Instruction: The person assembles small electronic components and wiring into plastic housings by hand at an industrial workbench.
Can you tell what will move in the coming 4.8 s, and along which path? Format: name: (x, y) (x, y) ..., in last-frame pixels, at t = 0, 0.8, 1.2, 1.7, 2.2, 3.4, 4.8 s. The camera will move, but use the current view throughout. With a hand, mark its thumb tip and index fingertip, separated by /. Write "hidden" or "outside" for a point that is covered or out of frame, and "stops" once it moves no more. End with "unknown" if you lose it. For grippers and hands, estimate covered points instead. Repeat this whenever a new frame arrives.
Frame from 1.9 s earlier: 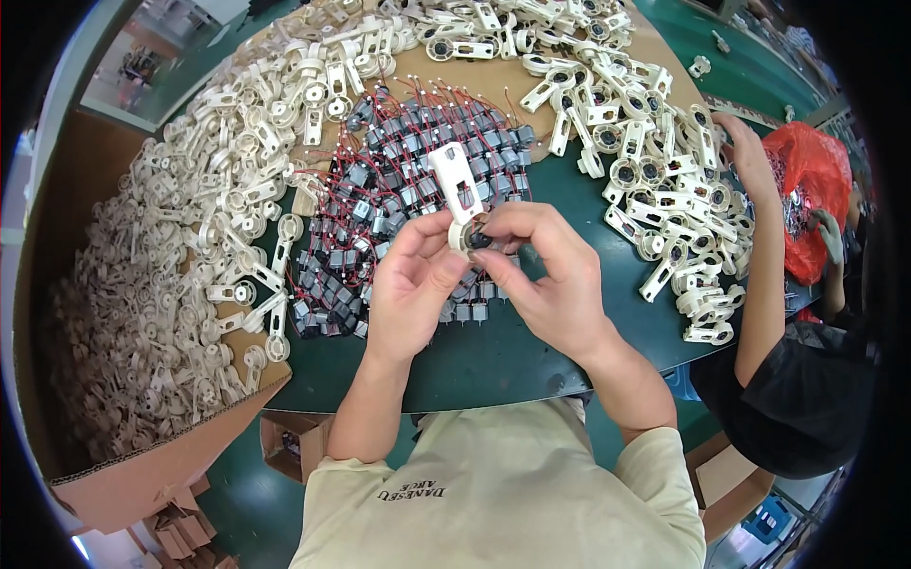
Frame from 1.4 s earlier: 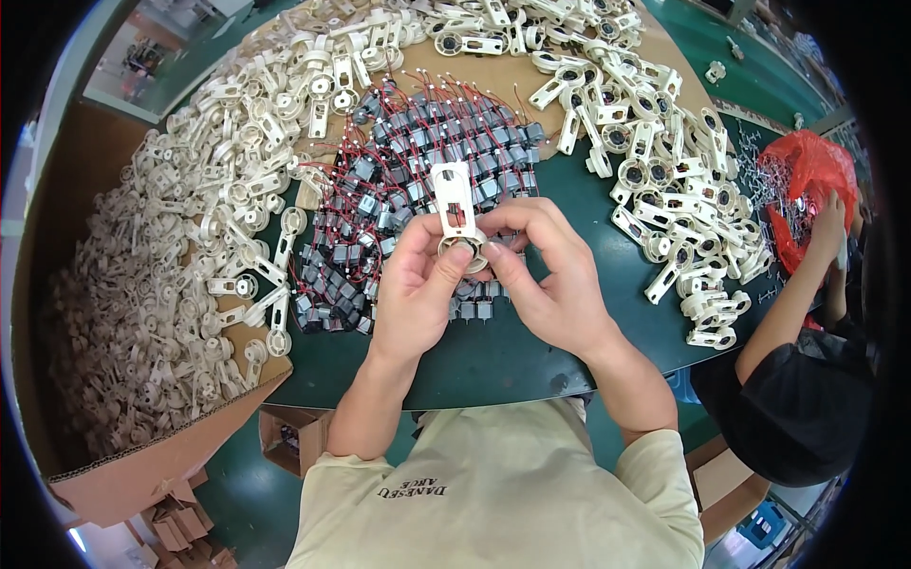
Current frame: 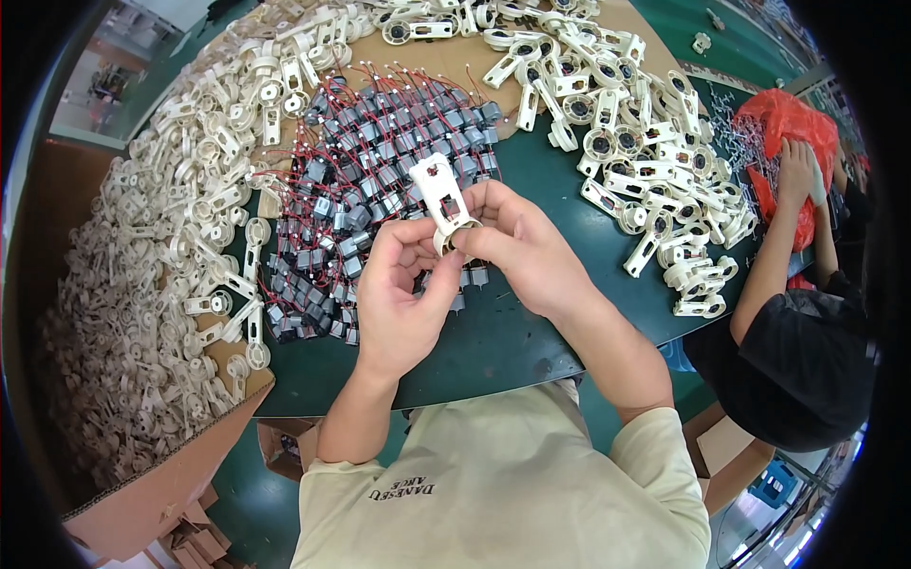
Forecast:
cream plastic housing: (255, 248) (255, 248) (252, 244) (245, 228) (286, 200) (386, 198) (390, 217)
small motor with red and black wires: hidden hidden (490, 203) (496, 200) (503, 203) (454, 283) (428, 247)
left hand: (458, 259)/(440, 227) (452, 256)/(424, 240) (257, 233)/(236, 231) (268, 217)/(230, 208) (317, 224)/(284, 183) (379, 246)/(387, 193) (430, 253)/(422, 207)
right hand: (455, 238)/(450, 215) (451, 251)/(450, 224) (616, 115)/(634, 95) (505, 203)/(516, 185) (510, 213)/(521, 194) (456, 300)/(442, 279) (444, 261)/(445, 225)

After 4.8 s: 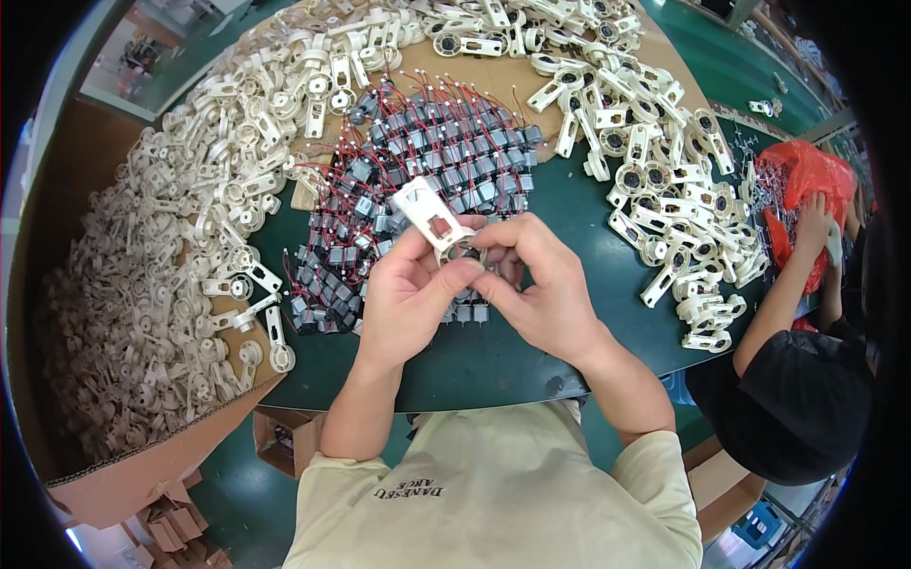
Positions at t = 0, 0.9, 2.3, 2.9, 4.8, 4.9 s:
cream plastic housing: (436, 223) (469, 216) (462, 224) hidden hidden hidden
small motor with red and black wires: (467, 256) (489, 243) (488, 254) hidden hidden hidden
cream plastic housing: (259, 272) (259, 272) (259, 272) (248, 258) (392, 203) (380, 203)
left hand: (468, 263)/(465, 218) (482, 259)/(471, 220) (495, 264)/(464, 243) (256, 242)/(230, 246) (380, 223)/(371, 207) (380, 223)/(369, 206)
right hand: (480, 272)/(486, 237) (494, 244)/(499, 224) (491, 254)/(489, 220) (607, 174)/(621, 143) (487, 283)/(470, 255) (484, 289)/(468, 259)

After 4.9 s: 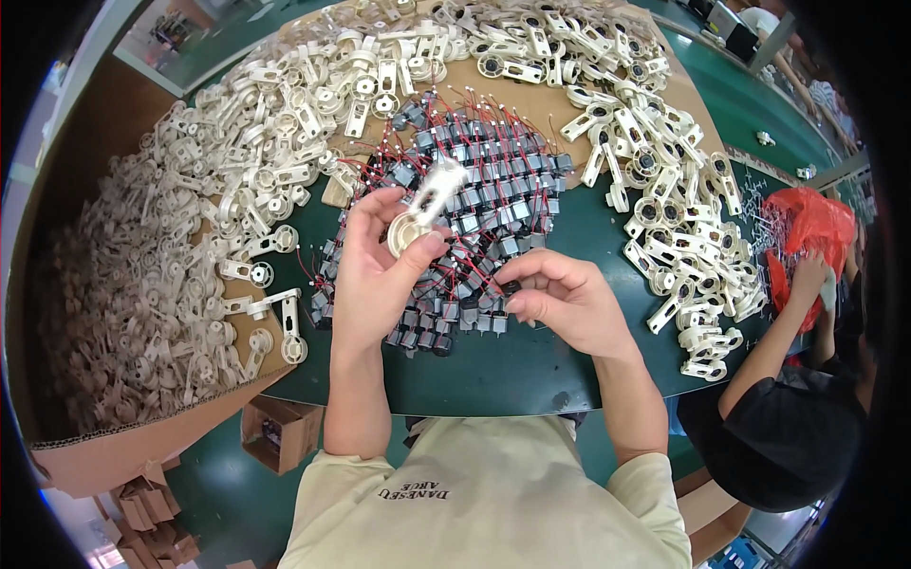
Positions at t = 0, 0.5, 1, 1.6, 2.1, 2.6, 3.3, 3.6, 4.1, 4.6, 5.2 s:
cream plastic housing: (426, 208) (417, 217) (452, 213) (489, 240) (497, 229) (469, 230) (479, 238) (508, 219) (520, 239) (527, 233) (513, 230)
small motor with red and black wires: (511, 289) (504, 296) (509, 289) (514, 267) (509, 264) (488, 259) (490, 262) (513, 250) (525, 267) (523, 266) (514, 267)
left hand: (423, 227)/(412, 209) (407, 222)/(440, 194) (425, 237)/(452, 216) (500, 285)/(492, 240) (495, 280)/(490, 242) (491, 271)/(497, 232) (486, 270)/(489, 242) (505, 265)/(502, 231) (518, 281)/(510, 248) (516, 281)/(511, 249) (518, 282)/(500, 258)
right hand: (513, 300)/(500, 271) (506, 312)/(495, 287) (510, 302)/(499, 280) (513, 282)/(516, 254) (511, 281)/(521, 253) (516, 267)/(519, 234) (510, 275)/(513, 248) (531, 255)/(528, 233) (528, 262)/(529, 244) (528, 263)/(526, 242) (519, 274)/(523, 247)

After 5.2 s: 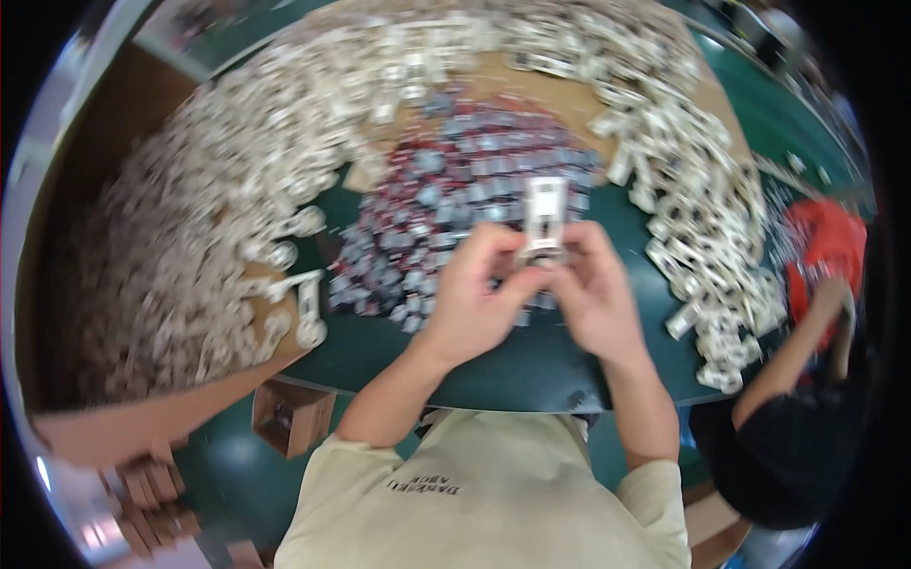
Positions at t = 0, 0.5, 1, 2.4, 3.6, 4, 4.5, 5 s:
cream plastic housing: (544, 222) (645, 175) hidden hidden hidden hidden hidden hidden
cream plastic housing: (309, 313) (305, 286) (337, 214) stops
cream plastic housing: hidden hidden hidden (489, 185) (529, 222) (531, 213) (520, 219) (533, 212)
small motor with red and black wires: hidden hidden hidden (544, 277) (560, 250) (552, 249) (531, 254) (542, 247)
left hand: (545, 276)/(528, 250) (329, 286)/(303, 269) (294, 177)/(282, 166) (461, 206)/(487, 189) (533, 271)/(534, 227) (532, 260)/(541, 220) (527, 253)/(533, 227) (541, 258)/(543, 227)
right hand: (547, 268)/(553, 240) (642, 213)/(655, 182) (691, 203)/(720, 180) (555, 287)/(542, 260) (559, 269)/(564, 242) (550, 270)/(562, 246) (557, 263)/(557, 231) (564, 255)/(559, 229)

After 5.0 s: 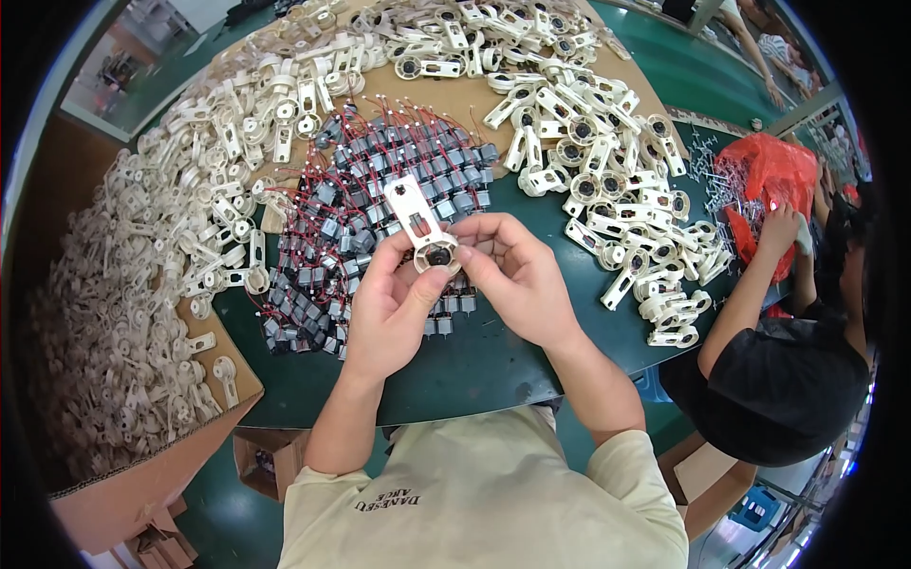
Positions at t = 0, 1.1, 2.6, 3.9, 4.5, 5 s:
cream plastic housing: (421, 225) (441, 227) hidden hidden hidden hidden
cream plastic housing: hidden hidden (235, 175) (403, 220) (428, 227) (424, 224)
small motor with red and black wires: hidden hidden (450, 230) (437, 273) (454, 252) (453, 252)
left hand: (438, 268)/(435, 236) (450, 275)/(439, 240) (245, 202)/(221, 194) (395, 263)/(399, 221) (431, 273)/(426, 234) (436, 274)/(433, 236)
right hand: (461, 259)/(452, 234) (459, 266)/(455, 236) (481, 253)/(462, 235) (452, 296)/(435, 262) (455, 267)/(457, 244) (456, 271)/(465, 245)

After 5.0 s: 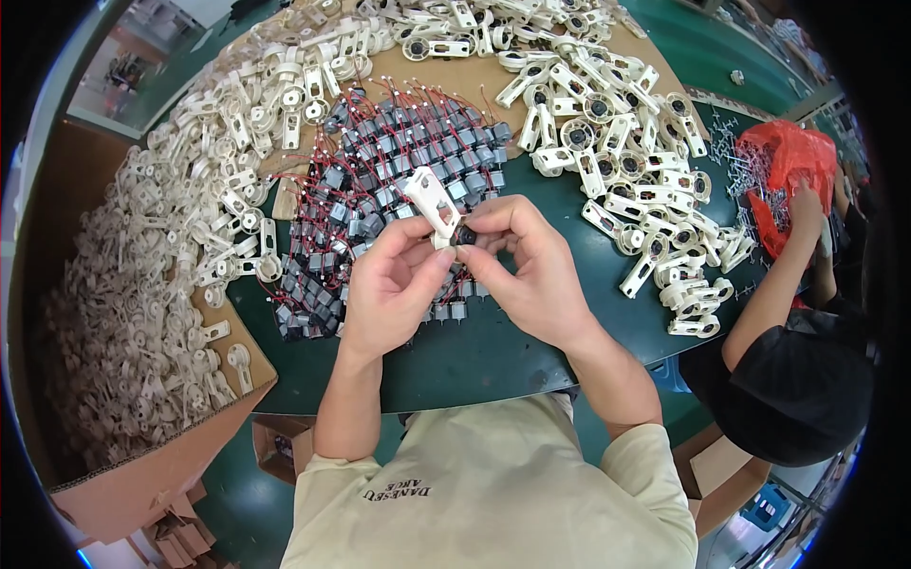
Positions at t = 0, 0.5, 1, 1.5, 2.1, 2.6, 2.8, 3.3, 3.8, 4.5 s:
cream plastic housing: (434, 206) (407, 226) (412, 213) (415, 220) (456, 205) (463, 212) (460, 208) (441, 218) hidden hidden
small motor with red and black wires: (464, 235) (437, 243) (435, 239) (432, 251) (468, 239) (473, 245) (470, 243) (453, 256) hidden hidden
left hand: (447, 258)/(444, 218) (442, 255)/(441, 213) (442, 252)/(444, 210) (433, 244)/(441, 218) (457, 255)/(446, 225) (464, 261)/(448, 234) (461, 257)/(447, 229) (462, 265)/(430, 242) (259, 230)/(247, 227) (273, 218)/(288, 191)
right hand: (467, 254)/(477, 227) (464, 257)/(459, 225) (460, 257)/(466, 240) (465, 250)/(459, 223) (475, 234)/(470, 214) (468, 239)/(471, 218) (470, 241)/(467, 217) (455, 257)/(454, 233) (605, 157)/(618, 130) (492, 258)/(481, 234)

